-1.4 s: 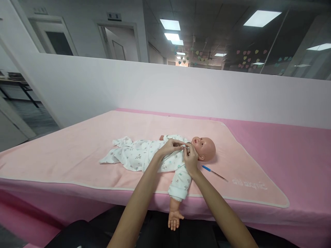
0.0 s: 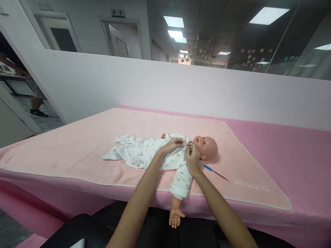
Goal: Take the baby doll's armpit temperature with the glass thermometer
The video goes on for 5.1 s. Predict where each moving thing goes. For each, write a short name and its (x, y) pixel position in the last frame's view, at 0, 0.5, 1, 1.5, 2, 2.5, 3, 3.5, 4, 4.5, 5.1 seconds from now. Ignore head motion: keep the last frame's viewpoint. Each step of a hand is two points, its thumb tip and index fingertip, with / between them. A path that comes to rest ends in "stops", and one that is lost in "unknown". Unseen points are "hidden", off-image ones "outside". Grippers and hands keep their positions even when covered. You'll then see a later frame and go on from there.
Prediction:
left hand: (185, 147)/(186, 146) (185, 146)/(187, 139) (180, 153)/(180, 145) (171, 146)/(171, 147) (170, 147)/(172, 144) (172, 151)/(175, 148) (172, 152)/(175, 148) (172, 151)/(175, 142) (171, 149)/(172, 143) (170, 149)/(172, 148) (170, 148)/(171, 146)
right hand: (189, 146)/(186, 146) (186, 146)/(184, 144) (189, 146)/(188, 146) (175, 148)/(174, 149) (175, 150)/(174, 150) (175, 149)/(171, 150) stops

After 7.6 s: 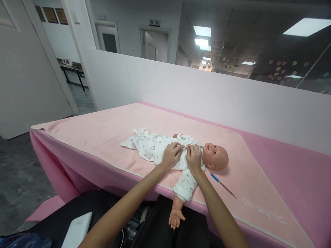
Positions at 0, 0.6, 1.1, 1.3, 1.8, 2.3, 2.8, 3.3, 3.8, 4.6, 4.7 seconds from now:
left hand: (182, 149)/(185, 148) (183, 149)/(184, 148) (181, 149)/(184, 149) (181, 150)/(183, 151) (183, 150)/(183, 151) (179, 148)/(180, 145) (184, 150)/(185, 147) (184, 150)/(185, 149) (173, 150)/(176, 148) (168, 147)/(171, 145) (167, 147)/(171, 145)
right hand: (189, 147)/(185, 148) (188, 148)/(184, 148) (187, 148)/(183, 148) (187, 148)/(183, 149) (187, 148)/(184, 149) (188, 148)/(184, 149) (189, 148)/(185, 149) (189, 148)/(186, 149) (181, 152)/(177, 152) (176, 150)/(177, 151) (175, 151)/(176, 151)

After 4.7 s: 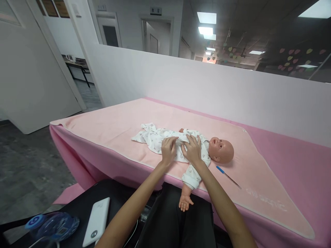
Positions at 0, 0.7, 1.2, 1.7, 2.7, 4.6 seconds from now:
left hand: (175, 141)/(178, 139) (177, 142)/(181, 140) (179, 145)/(183, 142) (179, 144)/(181, 142) (161, 141)/(161, 141) (176, 143)/(178, 142)

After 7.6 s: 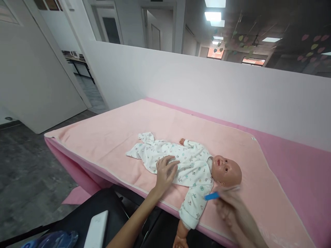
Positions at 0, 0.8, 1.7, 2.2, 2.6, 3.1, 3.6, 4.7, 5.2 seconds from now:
glass thermometer with blue cap: (222, 192) (324, 204) (214, 191) (224, 185) (226, 190) (202, 200) (263, 225) (276, 210) (285, 218)
right hand: (228, 184)/(220, 195) (275, 193)/(259, 189) (211, 190)/(205, 195) (209, 185)/(208, 193) (213, 184)/(198, 190) (200, 203)/(197, 207) (235, 215)/(214, 216) (249, 200)/(228, 197) (256, 210)/(240, 211)

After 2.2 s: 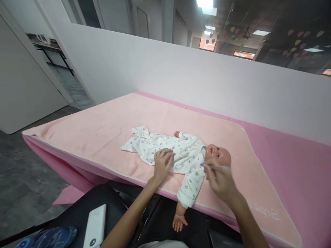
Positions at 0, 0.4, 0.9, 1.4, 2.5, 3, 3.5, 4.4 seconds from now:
glass thermometer with blue cap: (216, 167) (217, 170) (197, 181) (245, 194) (255, 181) (262, 186) (204, 198) (224, 191)
left hand: (172, 156)/(176, 157) (172, 156)/(176, 157) (172, 156)/(176, 157) (172, 156)/(176, 157) (172, 156)/(176, 157) (172, 156)/(176, 156) (172, 156)/(176, 157) (198, 158)/(203, 156)
right hand: (203, 168)/(201, 176) (206, 167)/(193, 173) (195, 183)/(193, 187) (224, 189)/(207, 193) (236, 177)/(219, 176) (240, 183)/(229, 186) (201, 192)/(201, 181) (219, 189)/(218, 182)

